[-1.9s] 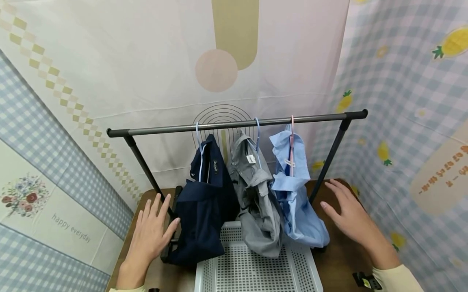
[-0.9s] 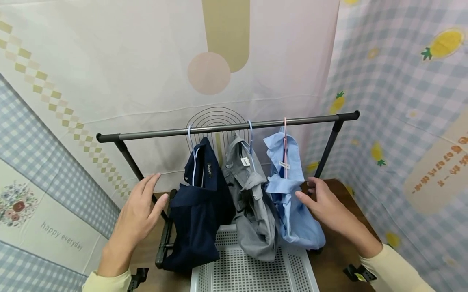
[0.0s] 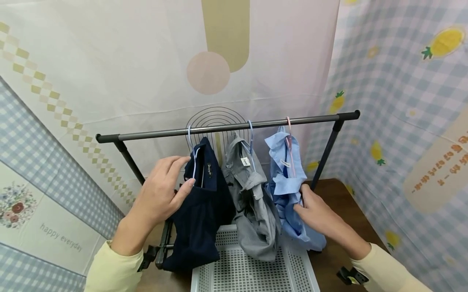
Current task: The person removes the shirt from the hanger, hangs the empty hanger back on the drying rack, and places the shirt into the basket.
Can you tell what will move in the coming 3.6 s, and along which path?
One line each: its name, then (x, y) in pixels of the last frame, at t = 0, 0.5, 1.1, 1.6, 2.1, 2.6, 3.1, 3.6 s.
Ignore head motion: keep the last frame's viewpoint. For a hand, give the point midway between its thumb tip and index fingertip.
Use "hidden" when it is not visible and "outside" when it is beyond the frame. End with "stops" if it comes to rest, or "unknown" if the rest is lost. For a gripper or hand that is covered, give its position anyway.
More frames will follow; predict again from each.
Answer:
light blue shirt: (292, 200) (300, 197) (307, 197) (315, 195) (324, 192) stops
pink wire hanger: (290, 155) (294, 153) (299, 155) (302, 156) (308, 151) (299, 149) (286, 152) (283, 148)
left hand: (192, 169) (197, 169) (201, 167) (226, 151) (259, 136) (291, 135) (296, 142) (295, 134)
right hand: (299, 199) (318, 190) (338, 185) (352, 177) (366, 169) (358, 164) (348, 164) (348, 160)

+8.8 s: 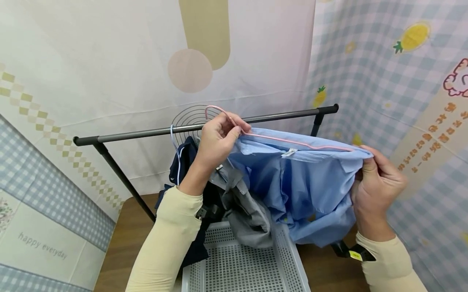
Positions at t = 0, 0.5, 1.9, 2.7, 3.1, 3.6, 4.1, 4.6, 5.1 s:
light blue shirt: (306, 183) (304, 182) (299, 192) (300, 190) (294, 190) (288, 188) (283, 194) (281, 193) (282, 190)
pink wire hanger: (237, 142) (234, 140) (272, 138) (255, 140) (259, 142) (271, 149) (281, 156) (285, 155) (312, 157)
left hand: (243, 124) (234, 110) (260, 104) (257, 114) (271, 116) (288, 123) (301, 132) (289, 130) (258, 131)
right hand: (365, 147) (360, 150) (339, 153) (340, 161) (332, 171) (344, 174) (312, 170) (315, 169) (344, 169)

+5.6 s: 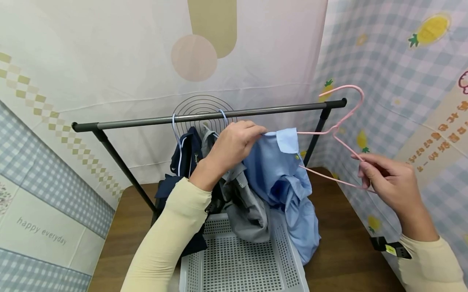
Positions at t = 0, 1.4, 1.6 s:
pink wire hanger: (328, 152) (349, 157) (357, 160)
left hand: (266, 133) (258, 140) (258, 143)
right hand: (359, 163) (381, 164) (388, 165)

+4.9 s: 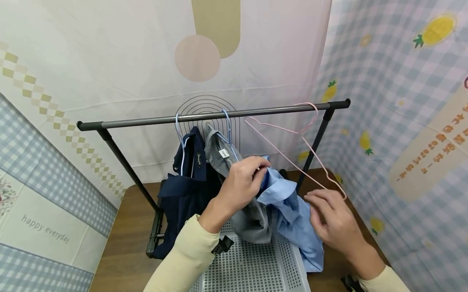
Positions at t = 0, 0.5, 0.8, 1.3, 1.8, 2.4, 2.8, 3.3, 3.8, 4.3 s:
light blue shirt: (291, 212) (290, 212) (287, 212) (289, 213) (298, 202) (289, 184) (283, 174) (280, 176) (278, 211) (274, 236)
left hand: (270, 167) (270, 173) (274, 183) (279, 186) (276, 169) (280, 160) (276, 149) (280, 154) (267, 202) (253, 260)
right hand: (311, 200) (294, 210) (291, 212) (293, 201) (305, 173) (295, 148) (288, 178) (279, 183) (300, 202) (293, 236)

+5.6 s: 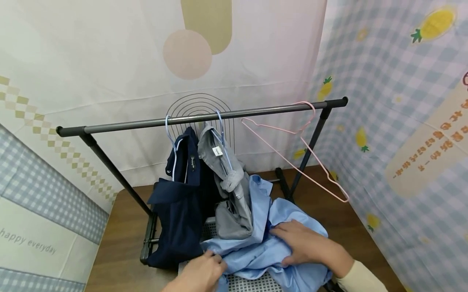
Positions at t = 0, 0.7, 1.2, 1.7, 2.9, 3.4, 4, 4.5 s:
light blue shirt: (271, 247) (278, 248) (281, 250) (281, 250) (267, 256) (263, 257) (250, 258) (247, 258)
left hand: (225, 274) (295, 236) (275, 232) (275, 262) (217, 267) (220, 274) stops
right hand: (276, 245) (296, 215) (292, 224) (284, 228) (297, 246) (295, 244) (255, 243) (256, 244)

